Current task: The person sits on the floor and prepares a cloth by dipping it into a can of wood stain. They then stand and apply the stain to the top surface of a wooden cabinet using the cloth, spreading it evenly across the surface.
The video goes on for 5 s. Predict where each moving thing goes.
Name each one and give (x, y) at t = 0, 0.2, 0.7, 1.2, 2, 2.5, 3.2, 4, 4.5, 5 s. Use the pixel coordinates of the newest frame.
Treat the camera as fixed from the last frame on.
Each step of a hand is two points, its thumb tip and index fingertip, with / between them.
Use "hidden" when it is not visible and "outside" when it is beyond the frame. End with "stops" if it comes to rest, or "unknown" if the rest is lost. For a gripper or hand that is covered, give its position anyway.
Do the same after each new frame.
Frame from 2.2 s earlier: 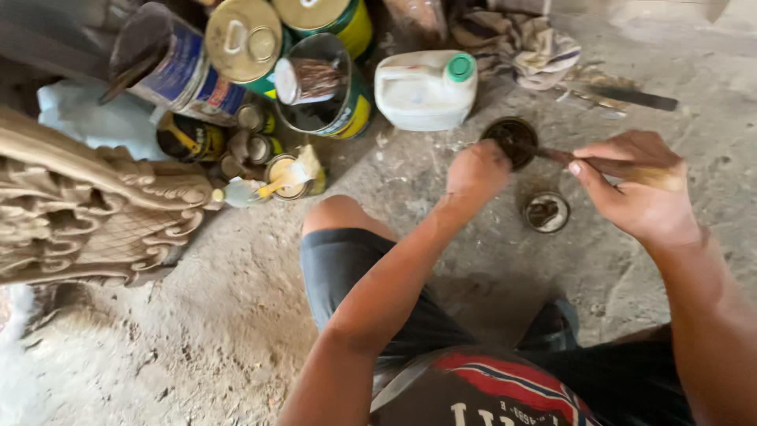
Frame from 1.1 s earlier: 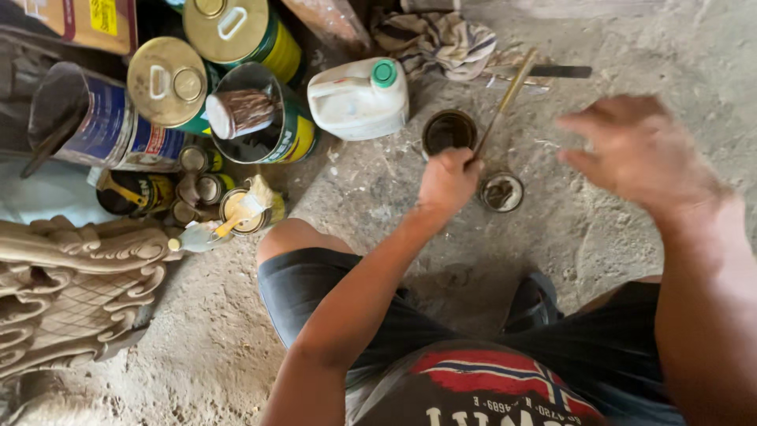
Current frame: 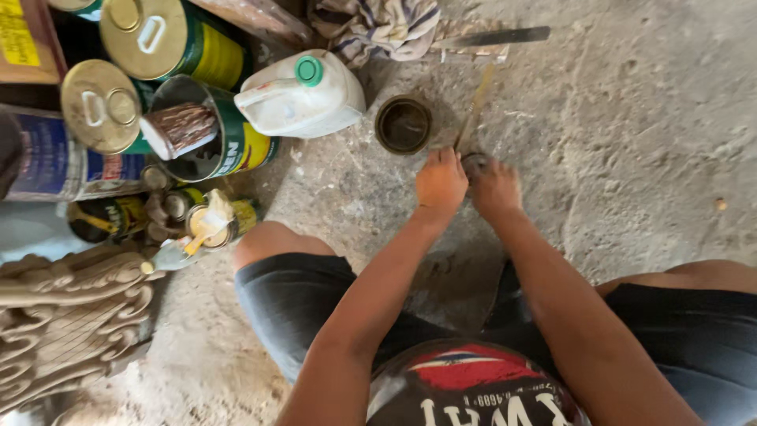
small stained cloth: (475, 164) (494, 156) (547, 120) (506, 108) (503, 131) (492, 123) (540, 113) (450, 118) (413, 138) (404, 129)
long stirring stick: (473, 112) (468, 134) (474, 156) (461, 187) (469, 172) (462, 172) (478, 159) (438, 204) stops
round metal can lid: (477, 169) (489, 161) (491, 140) stops
left hand: (456, 155)/(449, 156) (453, 180)/(446, 172) (451, 198)/(450, 194) (432, 159)/(377, 136) (462, 213)/(435, 187) (451, 202)/(444, 194) (447, 198)/(443, 196) (385, 160)/(374, 147) (409, 135)/(400, 127) (403, 135)/(389, 115)
right hand: (471, 189)/(472, 169) (486, 170)/(491, 155) (544, 125)/(551, 113) (507, 112)/(506, 97) (513, 133)/(512, 124) (489, 144)/(486, 135) (545, 116)/(549, 106) (476, 107)/(465, 87) (436, 136)/(423, 116) (436, 128)/(433, 122)

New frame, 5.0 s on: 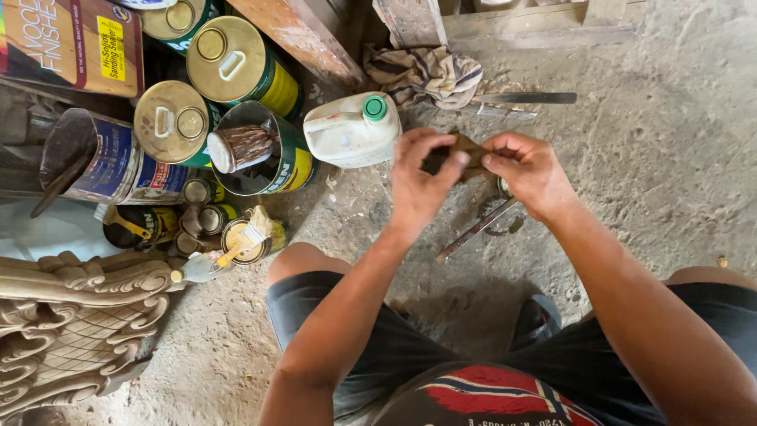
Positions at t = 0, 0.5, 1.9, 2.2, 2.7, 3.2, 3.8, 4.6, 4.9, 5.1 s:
open can of wood stain: (438, 160) (438, 160) (743, 59) hidden hidden hidden hidden hidden hidden hidden
small stained cloth: (466, 155) (478, 154) outside hidden hidden hidden hidden hidden hidden hidden
left hand: (458, 162)/(447, 144) (443, 169)/(426, 152) outside unknown
right hand: (485, 160)/(481, 155) (489, 154)/(492, 149) outside unknown

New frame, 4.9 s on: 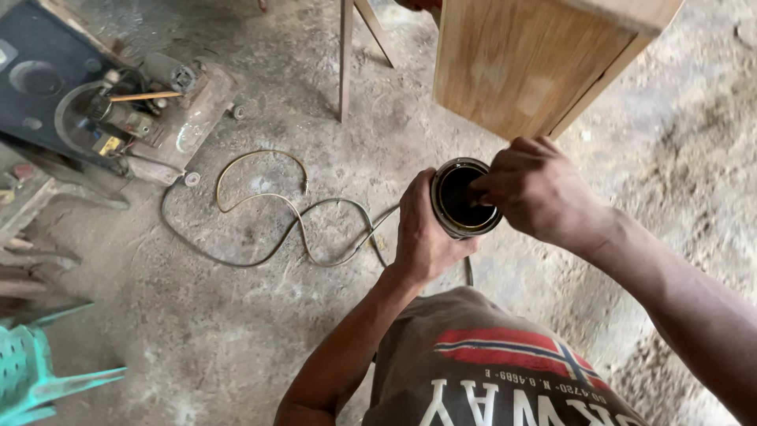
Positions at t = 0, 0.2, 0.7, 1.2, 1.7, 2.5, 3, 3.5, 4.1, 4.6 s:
open can of wood stain: (466, 198) (483, 169) (503, 97) (532, 52) (507, 32) (438, 94) (437, 108) (427, 120) (398, 129) (400, 135)
small stained cloth: (475, 193) (504, 153) (522, 78) (570, 20) outside outside (570, 7) outside outside outside
left hand: (479, 232)/(431, 169) (505, 200)/(459, 148) (526, 134)/(482, 70) (561, 92)/(502, 26) (539, 67)/(476, 7) (473, 121)/(405, 79) (470, 133)/(402, 96) (458, 142)/(391, 104) (427, 150)/(362, 118) (430, 156)/(367, 124)
right hand: (486, 200)/(477, 189) (515, 158)/(509, 144) (533, 91)/(528, 66) (589, 21)/(577, 13) outside outside (584, 6)/outside outside outside outside

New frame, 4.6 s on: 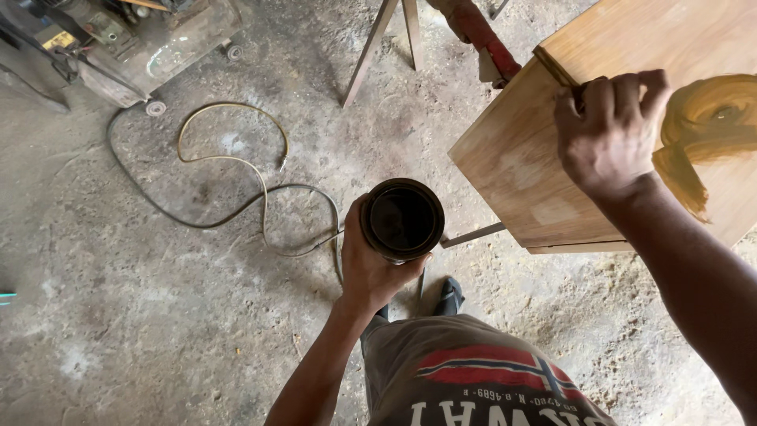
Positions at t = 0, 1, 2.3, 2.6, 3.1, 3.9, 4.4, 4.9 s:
open can of wood stain: (402, 219) (413, 216) (426, 229) (423, 223) (445, 236) (601, 330) (577, 334) (597, 351)
small stained cloth: (576, 96) (613, 150) (554, 85) (638, 177) (534, 72) (651, 196) (667, 212) (696, 207)
left hand: (426, 251)/(370, 195) (439, 249)/(383, 188) (447, 262)/(399, 203) (447, 254)/(395, 196) (466, 262)/(428, 212) (637, 337)/(571, 328) (609, 340)/(542, 339) (631, 348)/(563, 365)
right hand: (572, 95)/(578, 106) (606, 152)/(607, 152) (563, 92)/(563, 95) (637, 188)/(639, 192) (533, 89)/(537, 83) (654, 194)/(640, 189) (685, 217)/(673, 215) (697, 204)/(698, 213)

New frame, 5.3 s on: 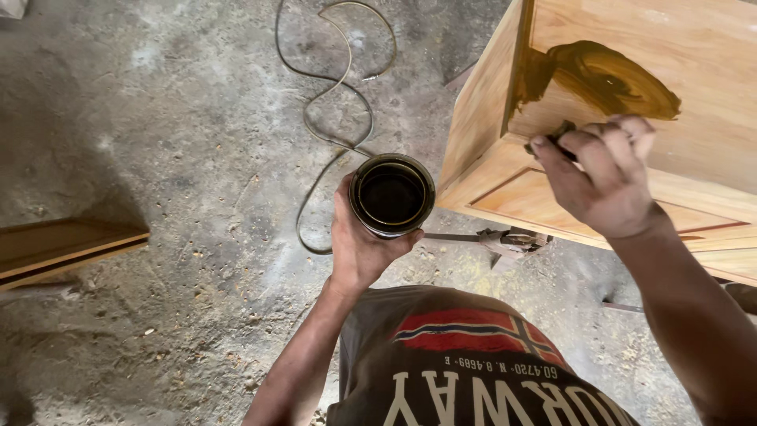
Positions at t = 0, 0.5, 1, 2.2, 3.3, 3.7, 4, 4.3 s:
open can of wood stain: (392, 195) (391, 213) (377, 209) (392, 203) (383, 202) stops
small stained cloth: (552, 142) (572, 153) (549, 154) (602, 163) (560, 156) (562, 147) (564, 141) (566, 133)
left hand: (422, 230)/(357, 171) (423, 246)/(356, 191) (410, 242)/(340, 191) (424, 237)/(358, 183) (417, 235)/(346, 184) stops
right hand: (541, 153)/(535, 146) (554, 150)/(552, 149) (525, 151)/(516, 139) (584, 156)/(589, 163) (560, 161)/(555, 156) (525, 126)/(506, 121) (508, 126)/(500, 121) (557, 133)/(542, 136)

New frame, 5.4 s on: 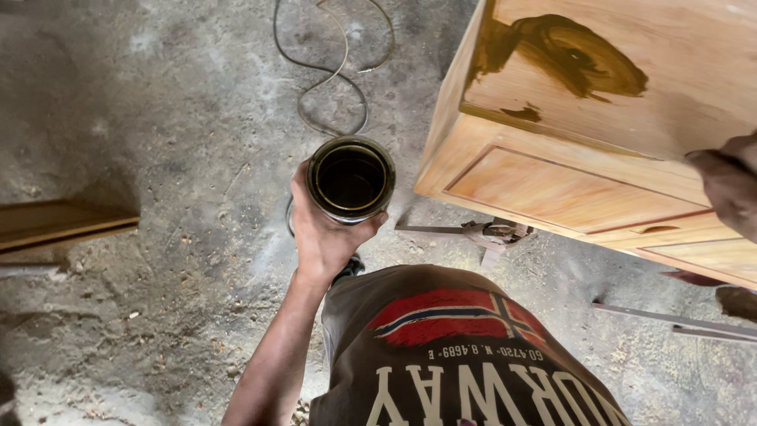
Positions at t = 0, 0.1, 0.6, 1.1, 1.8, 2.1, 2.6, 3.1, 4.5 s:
open can of wood stain: (350, 179) (355, 177) (376, 184) (395, 205) (621, 114) outside outside (751, 78) (751, 78)
small stained cloth: (700, 157) (697, 155) (564, 143) (719, 182) outside outside (675, 171) outside (725, 181)
left hand: (384, 212)/(318, 159) (388, 211)/(318, 157) (407, 219)/(345, 161) (429, 241)/(362, 186) (633, 177)/(572, 63) outside outside (506, 184)/(465, 114) (541, 237)/(501, 211)
right hand: (680, 174)/(673, 160) (676, 167)/(677, 154) (565, 141)/(549, 134) (721, 191)/(711, 181) outside outside (670, 171)/(675, 168) (743, 191)/(756, 185) (695, 179)/(702, 179)

